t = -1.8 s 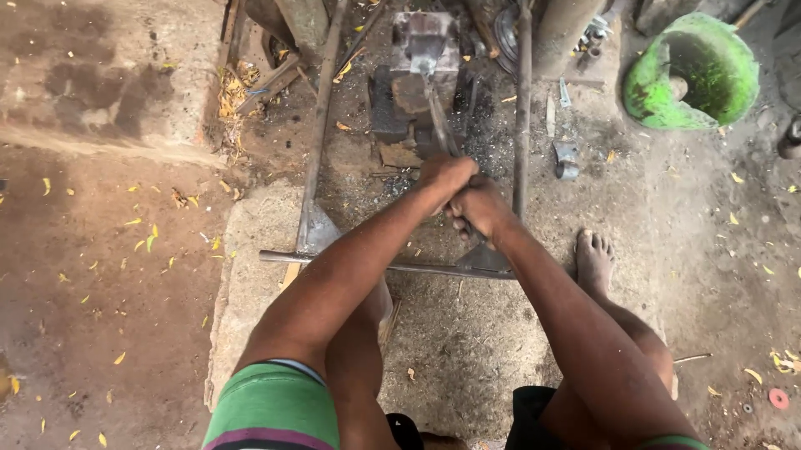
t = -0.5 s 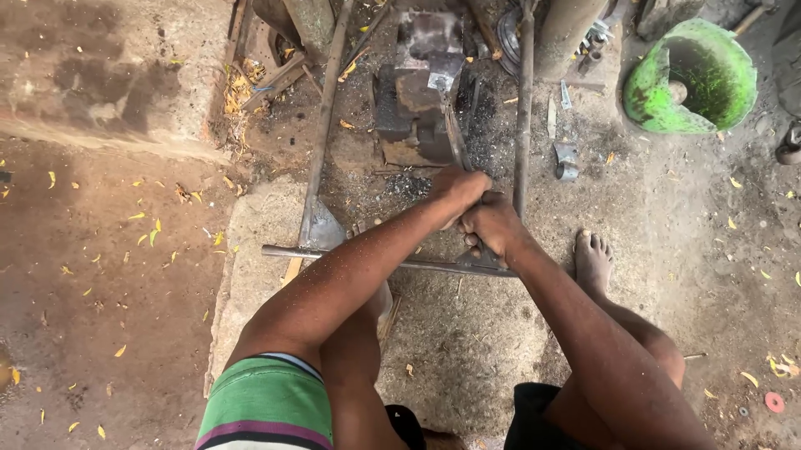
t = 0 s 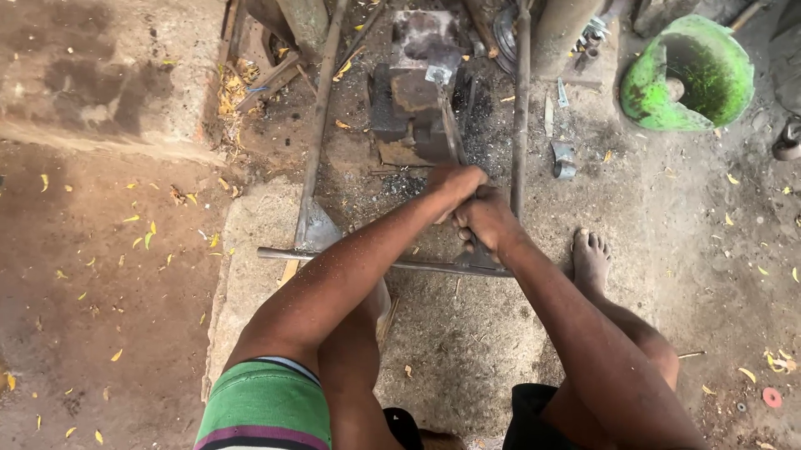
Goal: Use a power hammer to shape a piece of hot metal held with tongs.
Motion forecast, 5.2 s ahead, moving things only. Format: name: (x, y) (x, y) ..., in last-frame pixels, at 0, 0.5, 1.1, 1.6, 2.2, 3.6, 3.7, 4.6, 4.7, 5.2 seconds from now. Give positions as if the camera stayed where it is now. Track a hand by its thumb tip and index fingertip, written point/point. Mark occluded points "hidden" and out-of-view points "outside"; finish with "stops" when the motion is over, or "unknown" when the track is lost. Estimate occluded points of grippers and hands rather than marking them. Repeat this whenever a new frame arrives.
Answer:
long metal tongs: (453, 140) (457, 133) (453, 134) (449, 143) (432, 121) (431, 125) (435, 132) (432, 129) (425, 123) (419, 123)
flat forged metal piece: (441, 65) (443, 63) (442, 58) (436, 71) (418, 50) (413, 51) (420, 60) (413, 56) (407, 51) (400, 53)
left hand: (481, 185)/(476, 189) (477, 173)/(471, 179) (477, 175)/(472, 182) (476, 182)/(469, 191) (464, 157)/(454, 166) (461, 170)/(455, 178) (463, 171)/(455, 180) (459, 165)/(452, 178) (458, 164)/(451, 177) (451, 159)/(444, 170)
right hand: (459, 218)/(458, 217) (452, 206)/(451, 201) (454, 211)/(452, 211) (454, 220)/(453, 220) (446, 196)/(443, 195) (447, 208)/(444, 208) (448, 209)/(447, 211) (445, 208)/(442, 208) (443, 207)/(439, 207) (439, 202)/(435, 201)

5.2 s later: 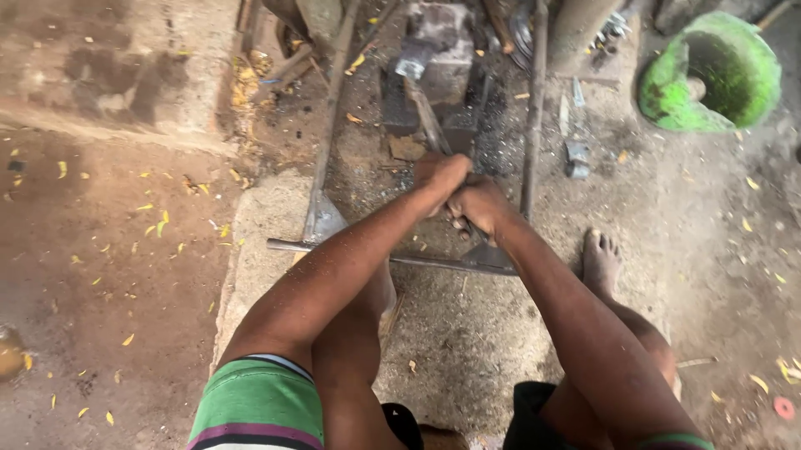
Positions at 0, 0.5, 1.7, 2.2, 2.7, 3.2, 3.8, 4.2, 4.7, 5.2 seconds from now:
long metal tongs: (432, 129) (424, 125) (435, 130) (442, 133) (445, 131) (443, 120) (435, 118) stops
flat forged metal piece: (414, 59) (403, 55) (424, 60) (436, 62) (439, 57) (428, 54) (424, 46) (432, 47) (423, 45) (422, 51)
left hand: (464, 165)/(457, 176) (457, 159)/(452, 169) (462, 171)/(456, 180) (467, 171)/(460, 182) (470, 174)/(463, 181) (468, 160)/(459, 168) (465, 156)/(457, 166) (468, 160)/(459, 169) (468, 153)/(460, 164) (470, 151)/(460, 160)
right hand: (451, 209)/(447, 208) (446, 204)/(441, 200) (451, 212)/(445, 211) (452, 213)/(447, 210) (453, 212)/(449, 210) (453, 202)/(449, 199) (451, 196)/(446, 194) (449, 201)/(446, 199) (453, 193)/(449, 192) (456, 194)/(452, 191)

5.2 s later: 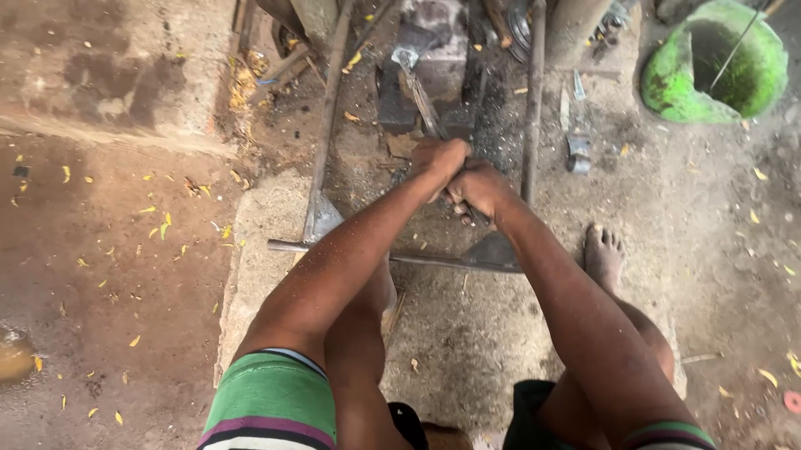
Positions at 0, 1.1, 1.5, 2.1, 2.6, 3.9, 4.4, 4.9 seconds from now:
long metal tongs: (428, 116) (440, 130) (455, 144) (422, 133) (468, 112) (448, 114) (466, 171) (466, 110)
flat forged metal piece: (411, 46) (431, 50) (447, 67) (375, 74) (445, 36) (436, 40) (444, 27) (450, 26)
left hand: (464, 149)/(455, 159) (473, 156)/(465, 168) (476, 154)/(467, 169) (455, 154)/(441, 162) (499, 128)/(473, 146) (466, 130)/(459, 147) (484, 86)/(443, 55) (433, 69)/(464, 87)
right hand: (451, 195)/(447, 192) (459, 204)/(456, 200) (465, 221)/(460, 198) (451, 225)/(456, 209) (454, 183)/(455, 178) (460, 193)/(459, 186) (453, 190)/(453, 183) (469, 184)/(466, 175)

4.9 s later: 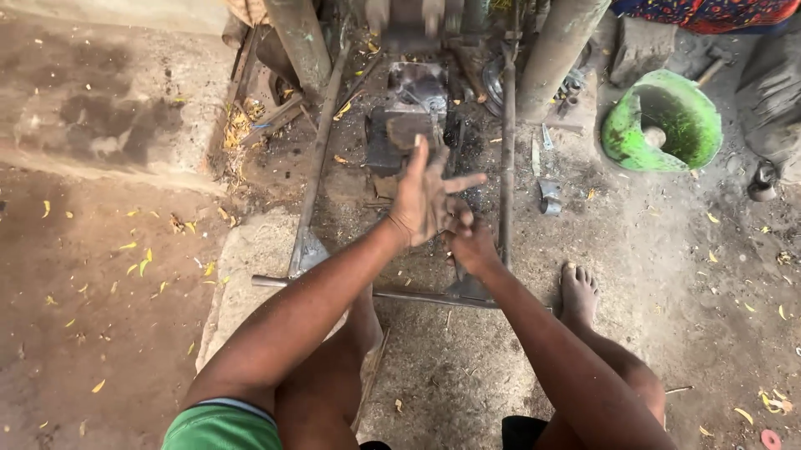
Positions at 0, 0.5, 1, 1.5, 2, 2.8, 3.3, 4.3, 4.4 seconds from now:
long metal tongs: (443, 165) (434, 166) (436, 176) (435, 177) (446, 169) (422, 174) (423, 171) (426, 181) (427, 181)
flat forged metal piece: (428, 95) (424, 105) (416, 106) (417, 103) (431, 97) (396, 113) (395, 103) (398, 116) (401, 112)
left hand: (412, 134)/(441, 147) (391, 140)/(407, 149) (429, 185)/(425, 203) (453, 206)/(452, 219) (459, 201)/(453, 216) (441, 195)/(441, 213) (447, 198)/(445, 216) (451, 210)/(443, 236) (451, 208)/(444, 229)
right hand: (448, 231)/(445, 223) (443, 239)/(437, 230) (441, 235)/(435, 223) (440, 235)/(436, 235) (449, 232)/(444, 226) (438, 236)/(437, 240) (439, 237)/(437, 241) (444, 247)/(443, 253) (444, 249)/(445, 251)

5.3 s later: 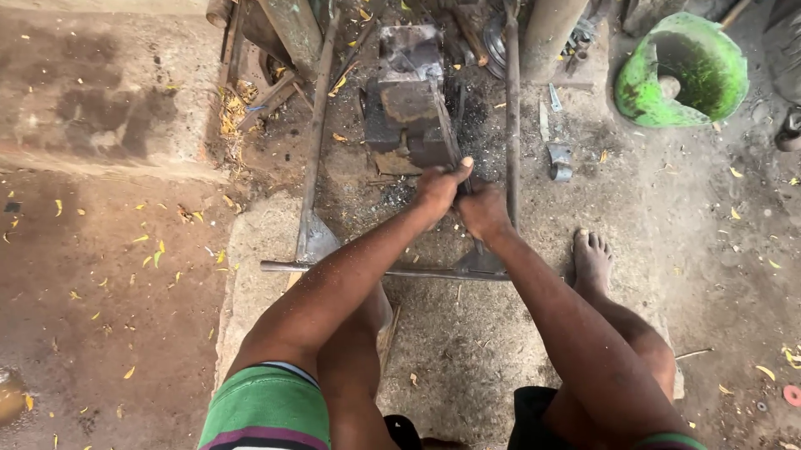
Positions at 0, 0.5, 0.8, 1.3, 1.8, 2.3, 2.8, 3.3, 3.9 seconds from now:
long metal tongs: (448, 135) (454, 137) (454, 138) (453, 139) (452, 147) (446, 148) (510, 165) (550, 177) (586, 232)
flat forged metal piece: (428, 61) (434, 74) (432, 69) (426, 72) (423, 76) (422, 79) (518, 64) (571, 69) (581, 170)
left hand: (469, 162)/(467, 182) (473, 168)/(470, 194) (474, 172)/(466, 197) (476, 171)/(471, 197) (474, 175)/(470, 202) (472, 180)/(464, 209) (403, 64)/(558, 104) (353, 67)/(484, 85) (389, 209)/(377, 193)
right hand: (458, 203)/(461, 209) (463, 200)/(465, 209) (465, 205)/(466, 213) (465, 204)/(463, 207) (466, 212)/(467, 220) (462, 210)/(459, 213) (497, 210)/(495, 213) (538, 200)/(531, 203) (578, 244)/(576, 241)

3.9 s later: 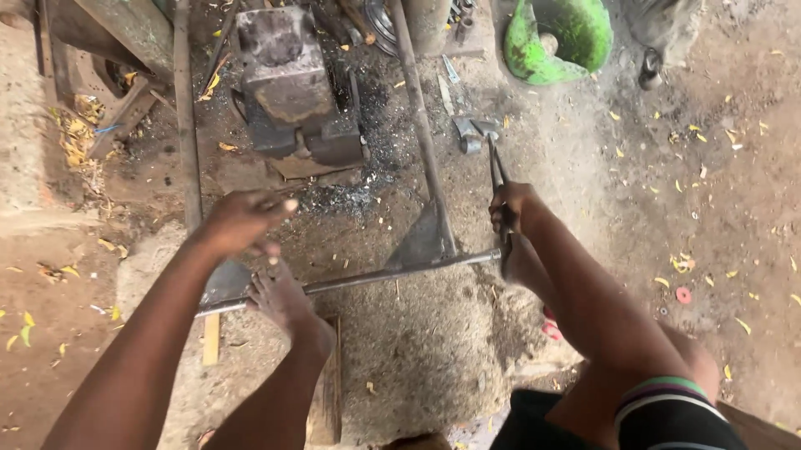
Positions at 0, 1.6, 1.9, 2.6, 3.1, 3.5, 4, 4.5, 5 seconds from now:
long metal tongs: (499, 188) (523, 177) (501, 174) (495, 162) (487, 168) (484, 166) (450, 170) stops
flat forged metal piece: (484, 127) (465, 99) stops
right hand: (494, 201)/(493, 198) (520, 176)/(525, 172) (515, 177)/(508, 169) (500, 168)/(492, 160) (491, 170)/(485, 163) (490, 170)/(492, 163) (469, 162)/(462, 162) (445, 163)/(448, 163) (447, 165)/(447, 161)

